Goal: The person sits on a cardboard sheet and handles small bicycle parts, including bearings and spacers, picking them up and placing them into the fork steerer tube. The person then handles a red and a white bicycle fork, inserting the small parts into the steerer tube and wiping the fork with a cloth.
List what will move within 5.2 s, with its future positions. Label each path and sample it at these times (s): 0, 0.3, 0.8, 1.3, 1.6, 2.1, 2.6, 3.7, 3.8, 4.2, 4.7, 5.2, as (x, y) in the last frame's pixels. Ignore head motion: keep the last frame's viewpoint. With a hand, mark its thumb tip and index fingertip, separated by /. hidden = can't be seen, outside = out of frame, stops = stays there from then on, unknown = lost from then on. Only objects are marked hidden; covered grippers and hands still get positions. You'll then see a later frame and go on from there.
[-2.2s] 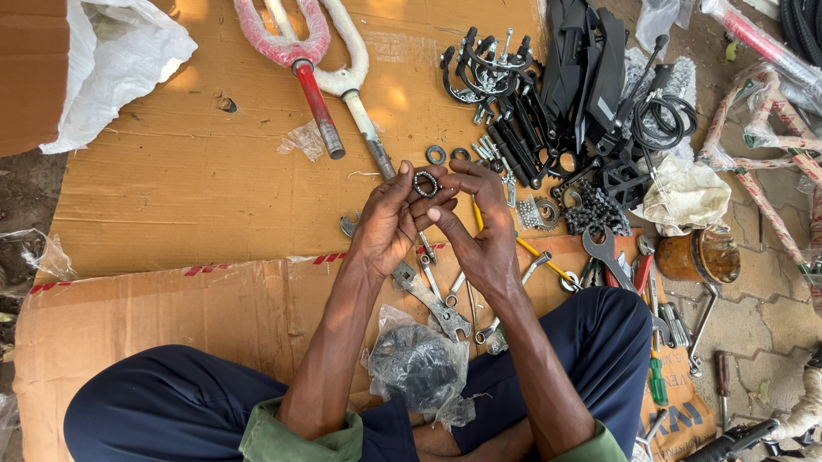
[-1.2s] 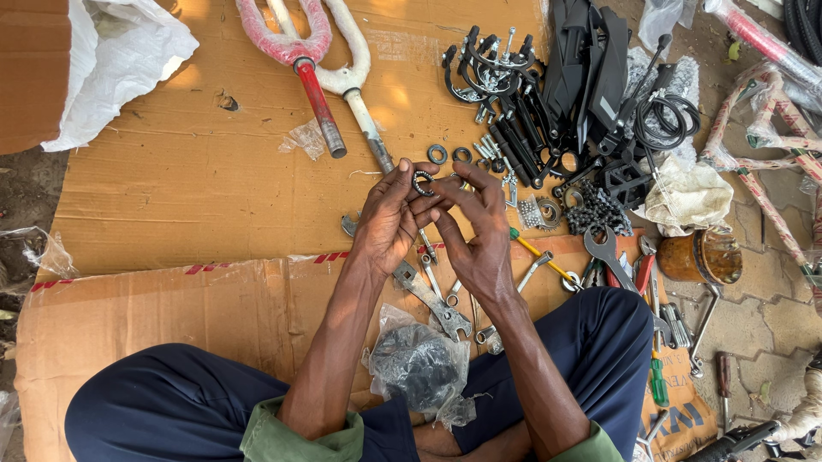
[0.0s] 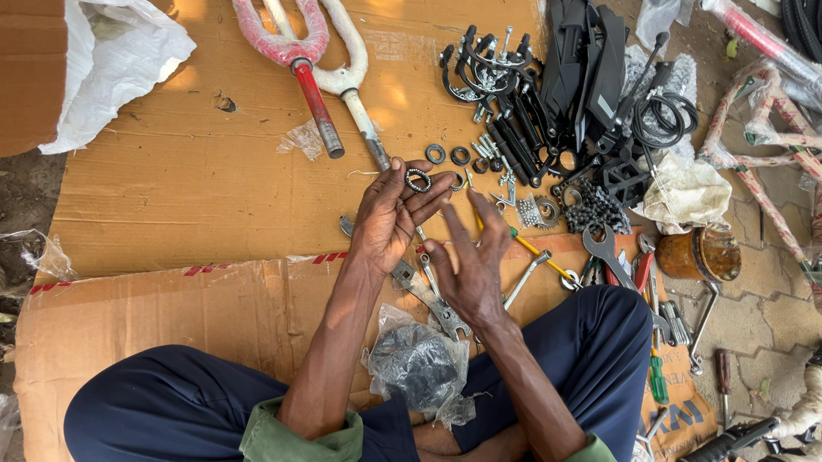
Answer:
metal bearing cup ring with steel balls: (417, 180) (420, 180) (410, 186) (418, 172) (439, 167) (447, 171) (444, 172) (452, 176) (451, 174) (448, 175) (433, 169) (389, 147)
left hand: (395, 163)/(424, 169) (398, 165)/(425, 165) (389, 171)/(415, 169) (393, 161)/(432, 158) (402, 155)/(453, 152) (416, 156)/(460, 147) (418, 159)/(455, 148) (447, 187)/(451, 154) (449, 191)/(452, 152) (444, 187)/(450, 148) (407, 164)/(439, 144) (357, 143)/(395, 125)
right hand: (425, 246)/(443, 204) (589, 233)/(615, 204) (702, 269)/(716, 260) (673, 238)/(694, 225) (532, 256)/(525, 196) (440, 264)/(462, 201) (442, 262)/(461, 202) (569, 259)/(479, 174) (519, 268)/(470, 177) (485, 276)/(472, 207) (544, 266)/(498, 195) (486, 228)/(488, 202)

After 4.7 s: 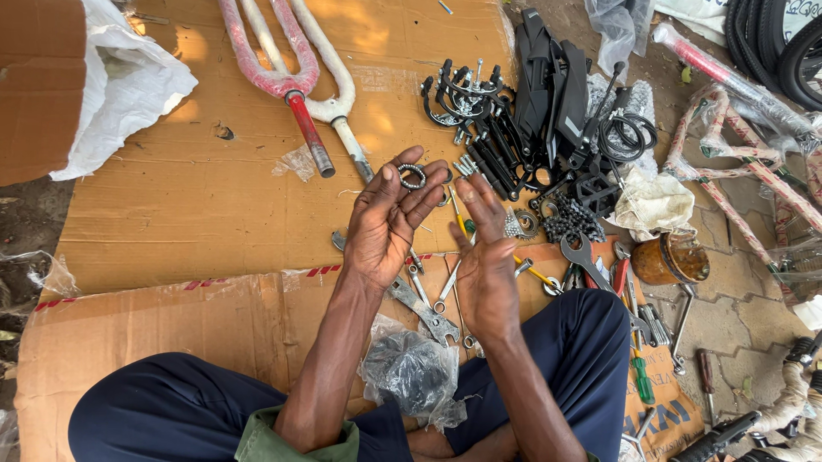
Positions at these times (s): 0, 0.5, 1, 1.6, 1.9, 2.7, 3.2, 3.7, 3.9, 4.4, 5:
metal bearing cup ring with steel balls: (411, 176) (372, 159) (413, 175) (428, 190) (426, 191) (424, 194) (422, 190) (422, 188) (420, 189) (377, 178) (378, 168)
left hand: (388, 170)/(415, 155) (345, 156)/(377, 141) (383, 165)/(421, 161) (401, 180)/(437, 179) (399, 175)/(437, 177) (407, 183)/(433, 179) (404, 182)/(430, 177) (402, 181)/(424, 175) (398, 181)/(424, 177) (354, 168)/(374, 158) (359, 161)/(377, 154)
right hand: (506, 246)/(465, 192) (461, 229)/(463, 207) (448, 194)/(432, 184) (429, 208)/(452, 188) (448, 211)/(473, 171) (439, 212)/(455, 168) (432, 225)/(458, 175) (433, 242)/(439, 193) (435, 239)/(458, 191) (454, 198)/(492, 163) (433, 152)/(438, 110)

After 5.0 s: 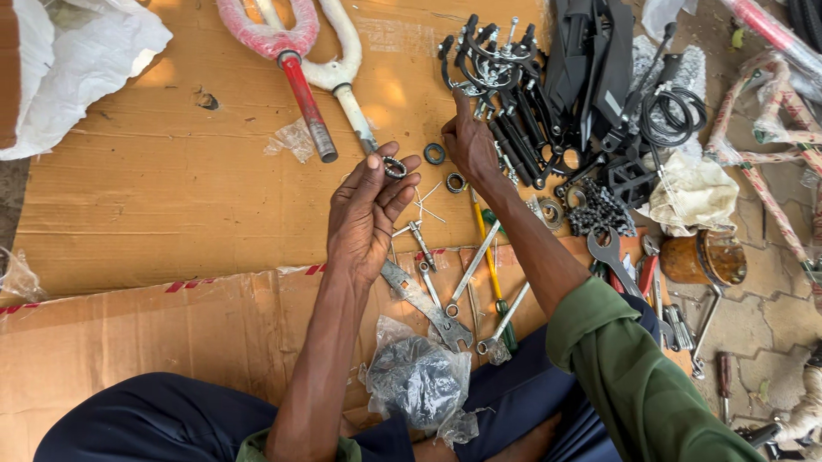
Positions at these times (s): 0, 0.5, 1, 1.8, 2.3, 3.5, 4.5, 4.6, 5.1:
metal bearing cup ring with steel balls: (394, 167) (392, 168) (396, 168) (417, 183) (414, 178) (421, 187) (423, 199) (425, 199) (410, 178)
left hand: (373, 160)/(393, 149) (369, 159)/(393, 148) (374, 163)/(394, 149) (406, 177)/(422, 165) (394, 173)/(417, 163) (397, 177)/(425, 176) (403, 172)/(428, 193) (404, 175)/(436, 189) (393, 174)/(418, 161)
right hand: (449, 137)/(458, 89) (439, 131)/(427, 101) (453, 135)/(468, 94) (431, 206)/(428, 140) (428, 221)/(451, 152) (433, 212)/(458, 144) (425, 228)/(451, 136) (423, 227)/(446, 137) (407, 239)/(427, 172)

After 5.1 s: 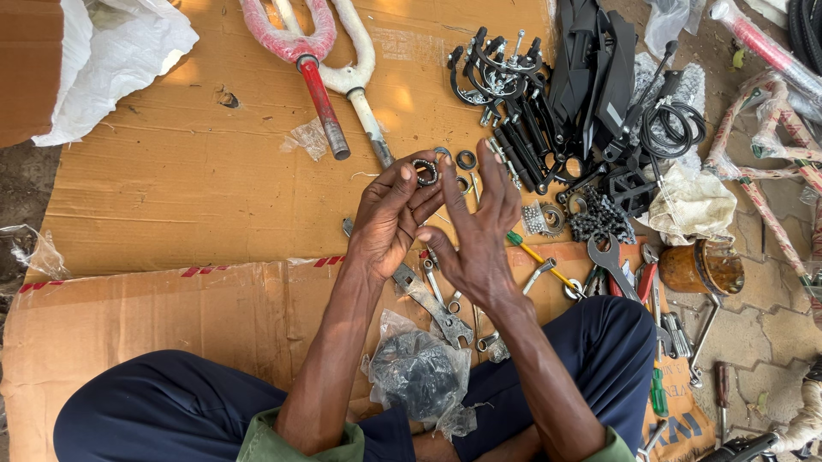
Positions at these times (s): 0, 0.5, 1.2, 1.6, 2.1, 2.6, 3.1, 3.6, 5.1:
metal bearing cup ring with steel balls: (424, 172) (424, 171) (411, 165) (400, 162) (388, 159) (402, 169) (400, 166) (412, 172) (413, 168)
left hand: (408, 167)/(432, 157) (411, 172)/(427, 158) (383, 157)/(419, 154) (371, 158)/(411, 151) (359, 150)/(398, 139) (375, 161)/(410, 149) (374, 163)/(405, 148) (393, 169)/(414, 156) (400, 166)/(412, 151)
right hand: (418, 232)/(440, 166) (421, 235)/(442, 182) (470, 202)/(469, 181) (469, 180)/(437, 182) (407, 213)/(421, 177) (392, 225)/(397, 209) (396, 222)/(398, 212) (421, 194)/(418, 179) (426, 209)/(427, 170)

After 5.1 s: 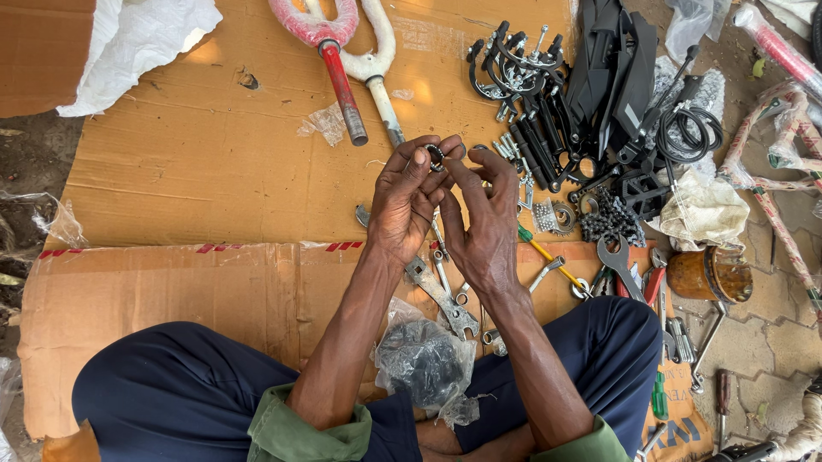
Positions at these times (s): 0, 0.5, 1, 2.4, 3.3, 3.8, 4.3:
left hand: (421, 154)/(433, 139) (413, 151)/(428, 142) (395, 148)/(431, 141) (410, 147)/(447, 143) (424, 155)/(448, 151) stops
right hand: (444, 198)/(449, 158) (448, 210)/(435, 174) (411, 217)/(417, 201) (471, 180)/(477, 172) (450, 183)/(454, 174) (459, 209)/(445, 176) (439, 197)/(457, 169)

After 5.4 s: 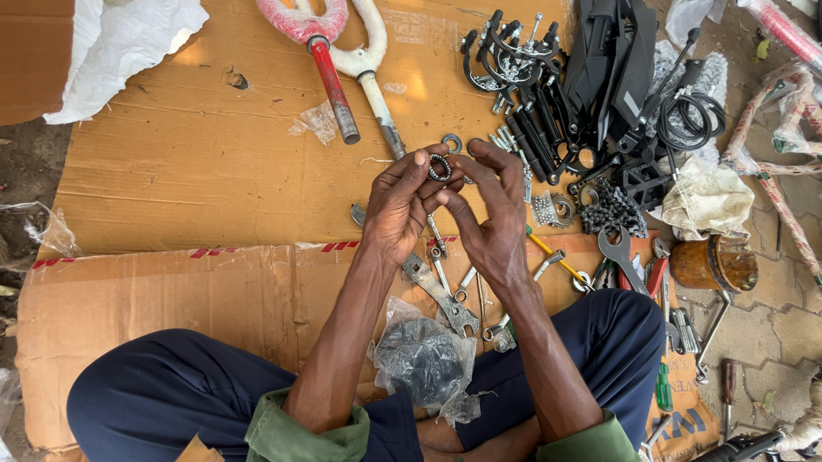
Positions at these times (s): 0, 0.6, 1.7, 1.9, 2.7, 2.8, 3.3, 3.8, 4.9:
metal bearing cup ring with steel balls: (438, 167) (444, 173) (440, 169) (438, 165) (438, 165) (438, 167) (455, 198) (484, 149) hidden
left hand: (418, 154)/(443, 150) (430, 163)/(450, 153) (422, 158)/(443, 151) (419, 155)/(437, 147) (422, 158)/(438, 150) (421, 157)/(441, 149) (456, 184)/(453, 167) (406, 155)/(413, 162) (382, 158)/(401, 163)
right hand: (437, 197)/(453, 160) (437, 197)/(472, 142) (448, 196)/(477, 163) (453, 204)/(463, 158) (450, 215)/(443, 193) (448, 216)/(450, 190) (442, 216)/(462, 155) (473, 161)/(485, 135) (443, 147)/(462, 116)

